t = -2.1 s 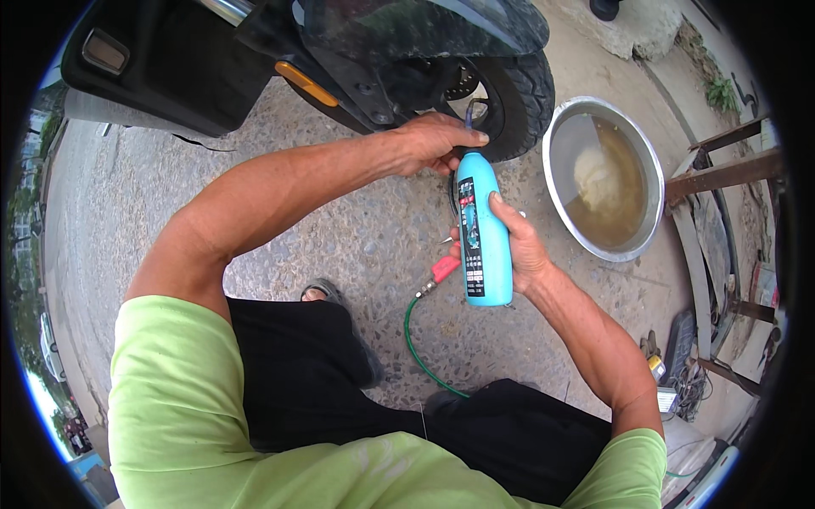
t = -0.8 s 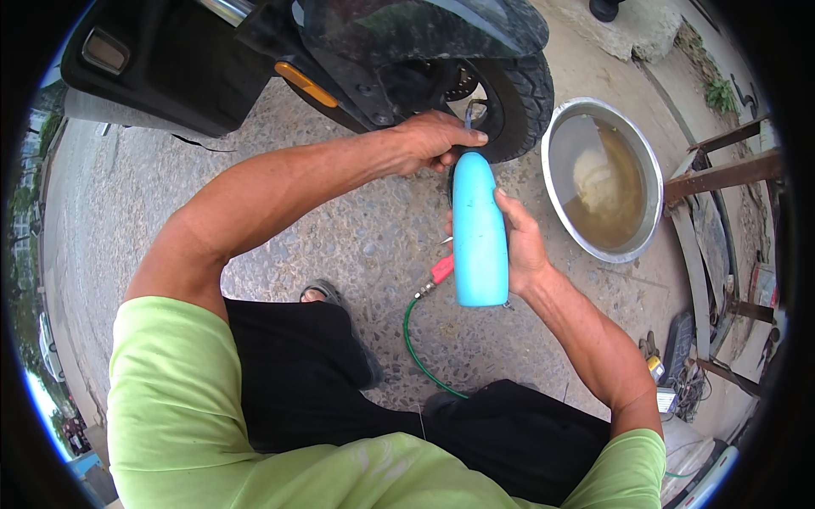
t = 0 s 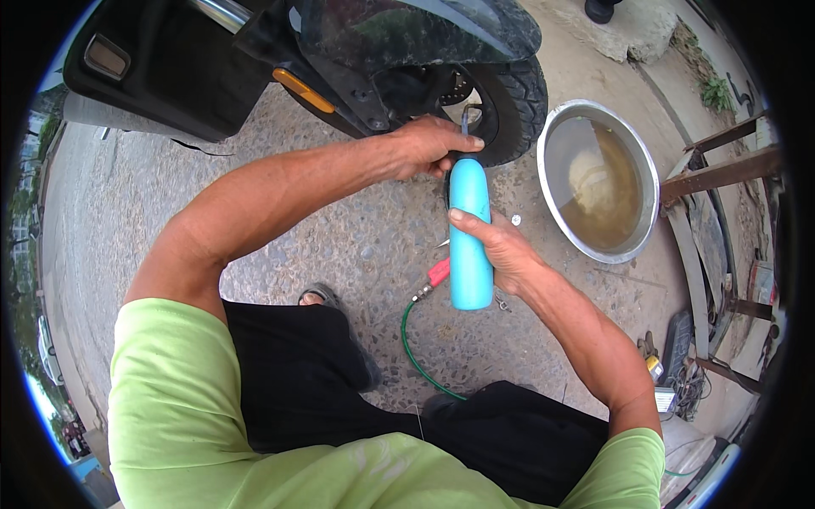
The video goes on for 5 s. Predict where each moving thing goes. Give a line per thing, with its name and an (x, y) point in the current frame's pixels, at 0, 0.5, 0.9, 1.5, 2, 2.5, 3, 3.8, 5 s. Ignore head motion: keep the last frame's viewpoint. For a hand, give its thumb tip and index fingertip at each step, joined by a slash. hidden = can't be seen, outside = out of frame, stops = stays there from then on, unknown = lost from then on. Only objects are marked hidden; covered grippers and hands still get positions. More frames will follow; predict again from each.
turquoise tire sealant bottle: (470, 234) (463, 229) (411, 212) (393, 204) (394, 202) (393, 202) (396, 200) (406, 201) (382, 185)
left hand: (482, 145)/(469, 154) (472, 139)/(467, 150) (424, 206)/(382, 179) (404, 239)/(360, 219) (398, 242)/(386, 219) (390, 243)/(381, 223) (397, 245)/(384, 225) (400, 244)/(385, 225) (389, 220)/(358, 201)
right hand: (458, 206)/(454, 217) (471, 186)/(435, 211) (450, 163)/(393, 173) (426, 149)/(379, 171) (421, 150)/(377, 178) (425, 152)/(380, 174) (430, 154)/(380, 171) (441, 151)/(391, 168) (426, 135)/(381, 159)

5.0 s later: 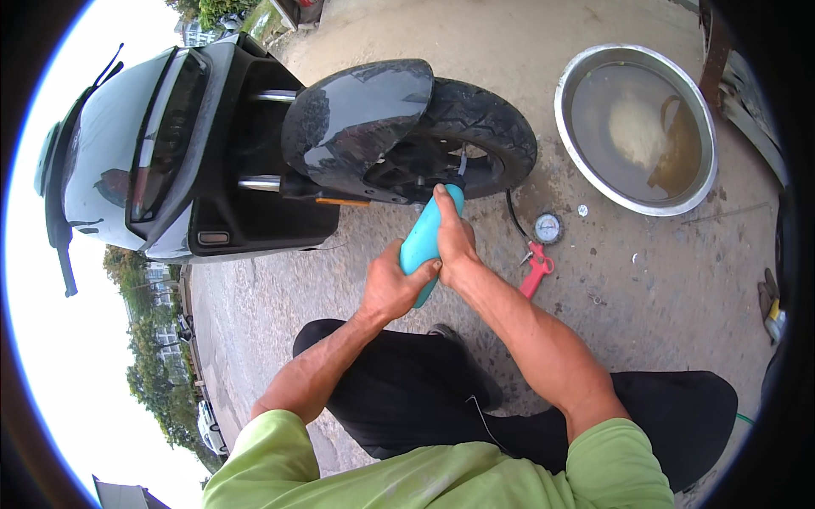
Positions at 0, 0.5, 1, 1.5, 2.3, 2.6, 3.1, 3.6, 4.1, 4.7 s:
left hand: (435, 264)/(415, 257) (437, 262)/(421, 251) (437, 261)/(428, 247) (438, 259)/(430, 247) (439, 258)/(432, 244) (433, 255)/(424, 244) (425, 259)/(410, 256) (433, 260)/(413, 250) (441, 259)/(427, 245) (446, 256)/(436, 243)

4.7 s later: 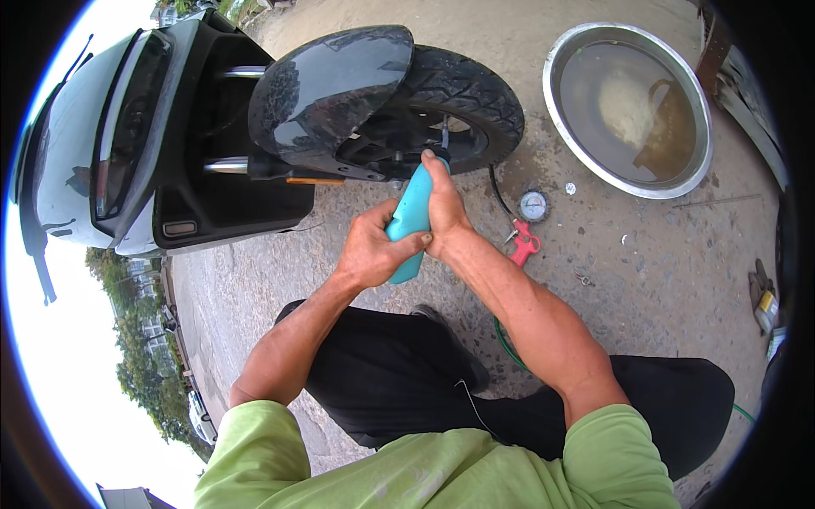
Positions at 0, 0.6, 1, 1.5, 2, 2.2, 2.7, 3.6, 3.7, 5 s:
left hand: (427, 238)/(416, 223) (427, 233)/(417, 221) (426, 233)/(417, 221) (428, 232)/(420, 217) (418, 244)/(393, 227) (418, 246)/(394, 233) (415, 217)/(424, 243) (418, 234)/(400, 231) (420, 235)/(400, 231) (425, 239)/(415, 233)
right hand: (429, 153)/(411, 184) (427, 150)/(405, 179) (427, 149)/(405, 178) (429, 150)/(405, 179) (413, 170)/(403, 201) (404, 181)/(406, 210) (410, 181)/(407, 207) (413, 180)/(402, 195) (414, 178)/(402, 193) (419, 164)/(403, 194)

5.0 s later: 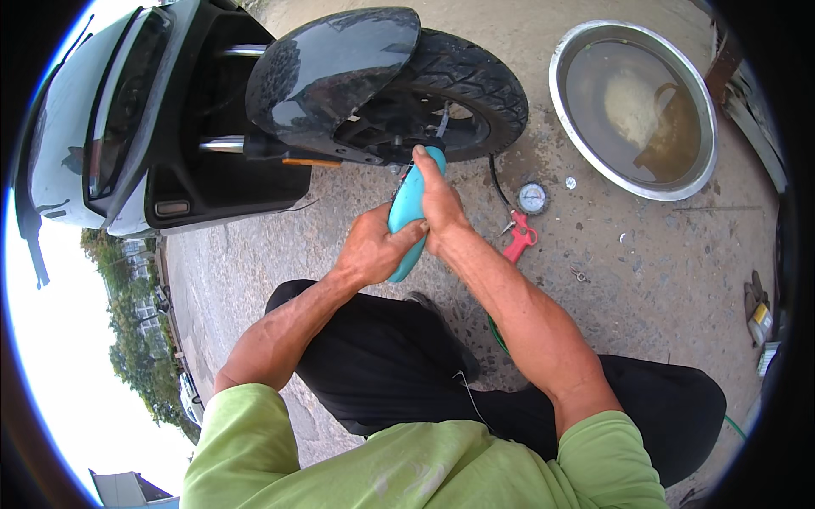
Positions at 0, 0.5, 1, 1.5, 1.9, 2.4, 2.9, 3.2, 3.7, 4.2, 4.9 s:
turquoise tire sealant bottle: (411, 210) (417, 214) (421, 212) (446, 213) (457, 207) (468, 190) (478, 187) (485, 184) (507, 193) (493, 197) (536, 190)
left hand: (421, 225)/(411, 220) (427, 225)/(422, 220) (432, 223)/(420, 219) (451, 232)/(442, 225) (458, 224)/(452, 213) (454, 201)/(450, 191) (443, 111)/(461, 123) (458, 105)/(469, 113) (470, 102)/(480, 106) (468, 103)/(481, 111) (480, 207)/(468, 204)
right hand: (418, 150)/(400, 179) (415, 156)/(412, 187) (423, 145)/(417, 176) (453, 110)/(443, 117) (449, 110)/(441, 118) (449, 113)/(442, 122) (455, 117)/(457, 128) (459, 116)/(465, 126) (474, 116)/(475, 124) (468, 132)/(472, 142) (472, 133)/(492, 151)

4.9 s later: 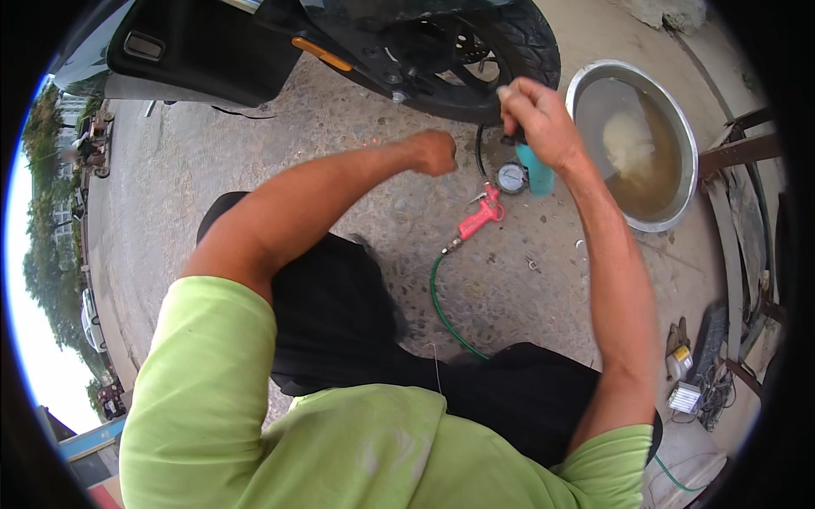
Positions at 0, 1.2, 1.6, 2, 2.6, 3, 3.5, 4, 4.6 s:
turquoise tire sealant bottle: (536, 168) (593, 223) (597, 219) (598, 213) (592, 206) stops
red tire inflator gun with gauge and hose: (485, 211) (411, 202) (382, 198) (378, 203) (377, 208) (360, 219) (345, 201) (319, 189) (328, 188)
left hand: (459, 168)/(445, 162) (398, 230)/(411, 212) (372, 223)/(394, 207) (367, 226)/(390, 210) (364, 233)/(389, 218) (340, 248)/(376, 234) (340, 228)/(374, 209) (340, 207)/(351, 207) (345, 214)/(359, 209)
right hand: (510, 91)/(517, 116) (622, 213)/(625, 210) (648, 206)/(640, 198) (642, 193)/(637, 179) (619, 186)/(616, 194) (566, 141)/(535, 141) (590, 127)/(559, 113) (497, 101)/(480, 116) (500, 85)/(479, 102)

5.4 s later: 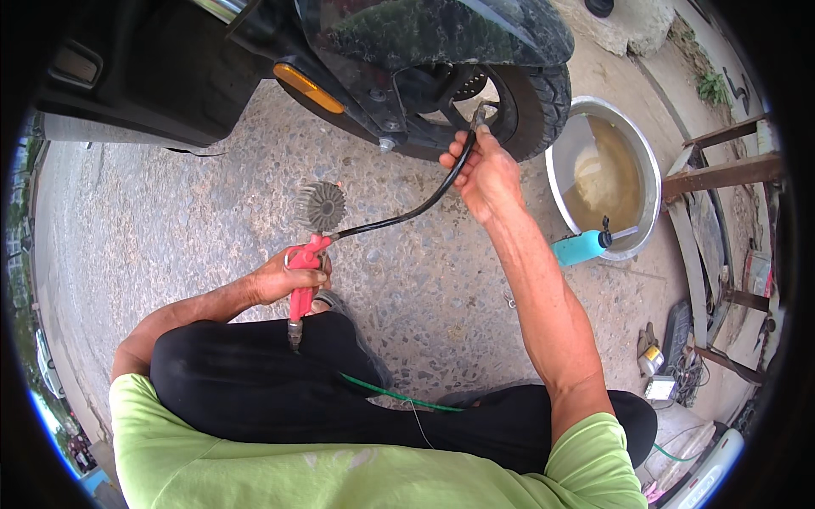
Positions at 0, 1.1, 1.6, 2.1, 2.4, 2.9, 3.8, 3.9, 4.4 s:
turquoise tire sealant bottle: (577, 249) (577, 249) (577, 249) (577, 249) (577, 249) (580, 250) (466, 228) (463, 225) (449, 216)
red tire inflator gun with gauge and hose: (307, 265) (337, 278) (351, 280) (373, 284) (390, 286) stops
left hand: (324, 280)/(331, 273) (347, 291)/(355, 286) (356, 292)/(358, 291) (363, 268)/(362, 263) (451, 254)/(446, 237) (500, 274)/(493, 257) (482, 142)/(488, 155) (478, 141)/(484, 153) (472, 130)/(481, 142)
right hand: (483, 127)/(457, 138) (490, 137)/(475, 152) (476, 158)/(466, 179) (500, 192)/(503, 205) (503, 260)/(522, 270) (569, 257)/(588, 240) (464, 225)/(466, 206) (469, 217)/(471, 198) (494, 128)/(478, 123)

